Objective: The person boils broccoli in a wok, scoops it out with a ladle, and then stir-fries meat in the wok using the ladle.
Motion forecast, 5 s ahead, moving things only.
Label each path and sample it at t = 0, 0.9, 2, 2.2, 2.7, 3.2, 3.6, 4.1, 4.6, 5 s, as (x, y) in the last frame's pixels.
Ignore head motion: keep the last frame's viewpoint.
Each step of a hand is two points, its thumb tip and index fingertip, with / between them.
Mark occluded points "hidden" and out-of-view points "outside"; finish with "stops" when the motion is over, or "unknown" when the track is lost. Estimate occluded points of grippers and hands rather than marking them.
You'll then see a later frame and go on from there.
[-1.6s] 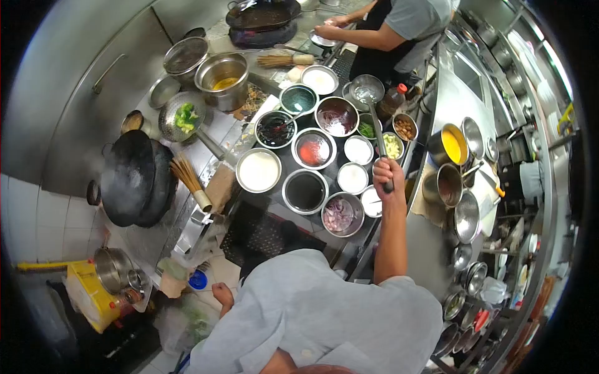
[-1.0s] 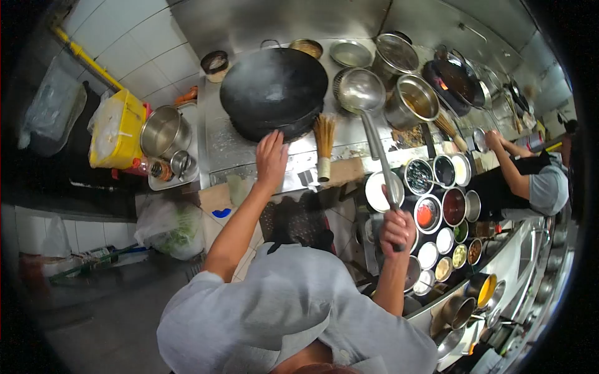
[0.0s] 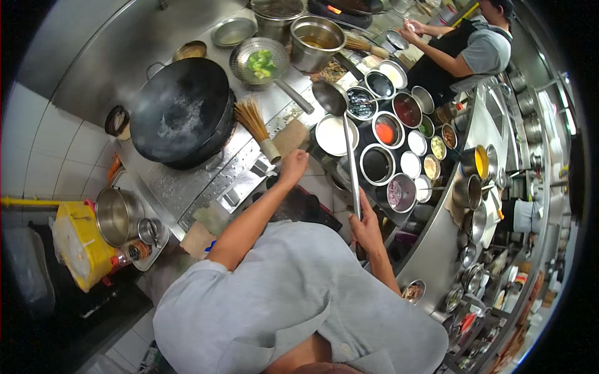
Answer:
long steel ladle: (347, 145) (358, 168) (363, 171) (363, 171) (363, 172) (364, 176) (367, 170) (360, 171) (351, 154) (261, 98)
left hand: (307, 154)/(304, 154) (324, 149)/(323, 148) (322, 149)/(320, 149) (322, 148)/(320, 148) (322, 149)/(320, 148) (322, 149)/(320, 149) (322, 148)/(321, 149) (322, 148)/(321, 149) (299, 110)/(299, 112) (284, 97)/(289, 101)
right hand: (351, 217)/(359, 188) (367, 232)/(371, 205) (369, 229)/(374, 201) (368, 229)/(373, 200) (367, 229)/(373, 201) (364, 229)/(371, 201) (365, 229)/(372, 199) (360, 226)/(369, 198) (362, 225)/(366, 199) (313, 144)/(299, 122)

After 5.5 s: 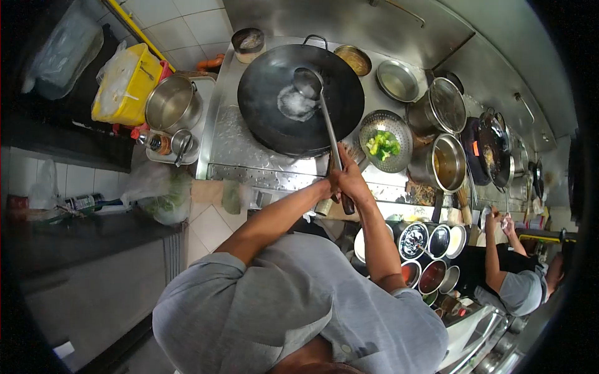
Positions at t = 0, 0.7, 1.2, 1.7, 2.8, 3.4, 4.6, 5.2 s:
long steel ladle: (329, 126) (315, 117) (299, 108) (336, 111) (319, 112) (321, 131) (310, 144) (314, 153)
perforated steel strainer: (385, 142) (387, 149) (363, 108) (394, 128) (395, 134) stops
broccoli florets: (383, 145) (379, 151) (348, 109) (284, 92) (281, 98) (268, 112) (257, 108) (258, 103)
green cloth: (234, 196) (234, 196) (234, 196) (234, 196) (228, 188) (277, 157) (278, 166) (282, 155)
left hand: (354, 185)/(354, 186) (325, 205)/(329, 199) (312, 185)/(310, 191) (344, 197)/(340, 200) (236, 195)/(217, 182) (268, 138)/(280, 148) (280, 156)/(281, 158) (282, 145)/(282, 146)
right hand: (335, 174)/(340, 147) (318, 162)/(325, 137) (311, 180)/(321, 145) (339, 200)/(350, 164) (328, 154)/(332, 132) (328, 187)/(337, 165) (341, 206)/(338, 174) (339, 213)/(341, 182)

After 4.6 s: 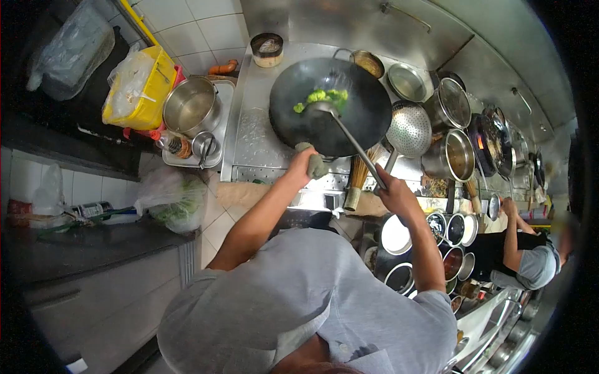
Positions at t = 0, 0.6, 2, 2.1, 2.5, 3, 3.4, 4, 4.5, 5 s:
long steel ladle: (350, 138) (354, 146) (354, 149) (353, 141) (349, 139) (374, 119) (404, 114) (328, 153) (395, 234) outside
black wok: (329, 107) (328, 99) (328, 115) (330, 110) (330, 110) (327, 117) (330, 103) (321, 123) (321, 122) (324, 113)
broccoli florets: (322, 99) (325, 94) (327, 105) (330, 104) (327, 98) (324, 99) (321, 77) (313, 112) (422, 163) (441, 358)
green cloth: (314, 163) (314, 153) (318, 170) (314, 165) (311, 168) (305, 180) (307, 173) (293, 182) (313, 192) (324, 183)
left hand: (316, 153)/(316, 154) (313, 143)/(313, 144) (320, 154)/(318, 157) (315, 153)/(316, 154) (314, 157)/(311, 159) (303, 169)/(307, 168) (310, 161)/(310, 159) (298, 166)/(295, 168) (312, 169)/(311, 172) (320, 154)/(325, 159)
right hand: (381, 193)/(376, 165) (380, 200)/(379, 172) (390, 207)/(387, 181) (382, 195)/(378, 169) (381, 199)/(382, 168) (389, 195)/(396, 166) (395, 171)/(411, 145) (346, 185)/(345, 177) (368, 294)/(378, 264) outside

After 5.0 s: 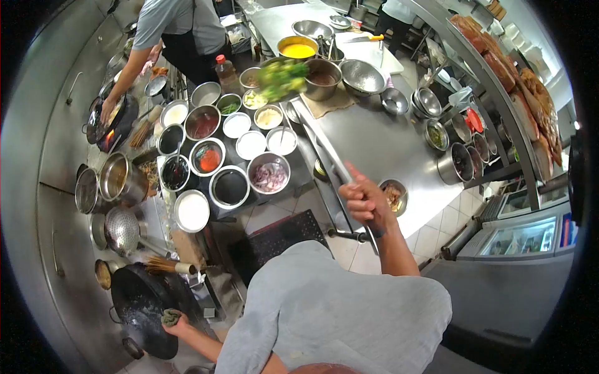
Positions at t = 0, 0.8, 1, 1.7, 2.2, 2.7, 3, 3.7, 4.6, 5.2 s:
long steel ladle: (315, 131) (363, 95) (301, 115) (108, 193) (106, 193) (119, 294) (131, 306) (182, 251) (257, 185) (159, 233)
broccoli florets: (281, 79) (360, 82) stops
green cloth: (170, 318) (164, 320) (163, 315) (157, 317) (217, 330) stops
small steel bowl: (392, 197) (392, 197) (392, 197) (392, 197) (392, 197) (392, 197) (392, 197) (392, 197) (275, 236) (128, 326)
meat slices: (392, 198) (392, 198) (392, 198) (392, 198) (392, 198) (392, 198) (392, 198) (392, 198) (279, 233) (133, 315)
left hand: (160, 319)/(161, 315) (156, 320)/(156, 316) (155, 317)/(157, 319) (150, 318)/(153, 316) (212, 328)/(213, 336) (215, 328)/(216, 336) (213, 329)/(213, 337) (208, 279)/(199, 281) (263, 250)/(262, 247) (133, 323)/(131, 322)
right hand: (353, 185)/(344, 164) (359, 144)/(361, 129) (324, 177)/(314, 160) (124, 196)/(123, 189) (126, 199)/(122, 190) (140, 293)/(133, 283) (158, 298)/(142, 294) (240, 277)/(221, 257) (337, 229)/(313, 209) (225, 268)/(207, 248)

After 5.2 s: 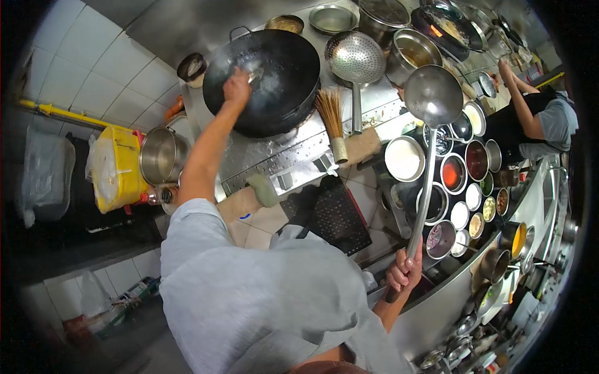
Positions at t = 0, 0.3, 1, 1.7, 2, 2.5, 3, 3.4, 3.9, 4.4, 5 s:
long steel ladle: (430, 168) (422, 156) (465, 202) (466, 224) (469, 224) (357, 127) (176, 149) (159, 162) (154, 165) (237, 104) (284, 99)
green cloth: (263, 189) (263, 189) (263, 189) (263, 189) (263, 189) (257, 184) (269, 179) (268, 180) (272, 180) (258, 168) (290, 128)
small steel bowl: (245, 77) (242, 63) (412, 160) (446, 313) (454, 320) hidden hidden hidden hidden hidden hidden
meat slices: (255, 77) (265, 89) (265, 89) (265, 89) (265, 89) (265, 89) (265, 89) (265, 89) (265, 89) (265, 89) (266, 98)
left hand: (246, 80)/(245, 76) (242, 82)/(241, 75) (352, 151)/(348, 152) (433, 302)/(432, 302) (417, 274)/(418, 271) (270, 188)/(243, 187) (274, 185)/(256, 184) (269, 187)/(251, 187) (272, 185)/(257, 185) (247, 163)/(255, 158) (277, 118)/(282, 118)
right hand: (410, 261)/(419, 230) (403, 248)/(412, 217) (436, 258)/(450, 238) (447, 267)/(457, 248) (454, 275)/(460, 255) (386, 191)/(382, 158) (209, 179)/(202, 155) (175, 172)/(173, 161) (178, 160)/(181, 160) (284, 109)/(269, 104) (349, 145)/(329, 116)

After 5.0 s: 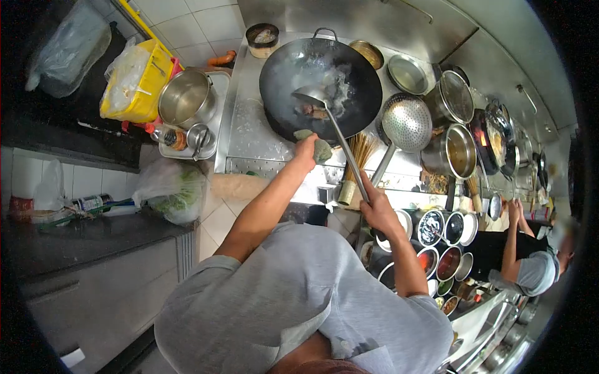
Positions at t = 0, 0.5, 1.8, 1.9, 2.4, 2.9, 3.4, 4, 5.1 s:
long steel ladle: (338, 131) (359, 125) (336, 114) (337, 111) (257, 83) (183, 113) (188, 110) (366, 144) (413, 269)
black wok: (320, 90) (318, 111) (320, 91) (319, 89) (318, 89) (318, 89) (318, 89) (318, 89) (324, 90)
green cloth: (317, 148) (310, 182) (313, 147) (309, 145) (250, 184) (250, 184) (250, 184) (250, 184) hidden
meat slices: (315, 110) (321, 78) (316, 99) (316, 97) (319, 92) stops
left hand: (315, 135)/(318, 138) (311, 166)/(313, 167) (315, 134)/(319, 138) (310, 133)/(314, 139) (250, 183)/(237, 176) (223, 188)/(214, 181) (222, 191)/(216, 187) (316, 156)/(315, 145) (331, 149)/(330, 145)
right hand: (365, 203)/(365, 170) (384, 197)/(383, 161) (353, 168)/(356, 139) (353, 169)/(355, 139) (283, 142)/(282, 110) (199, 131)/(195, 123) (214, 142)/(211, 123) (354, 217)/(369, 186) (375, 290)/(396, 282)

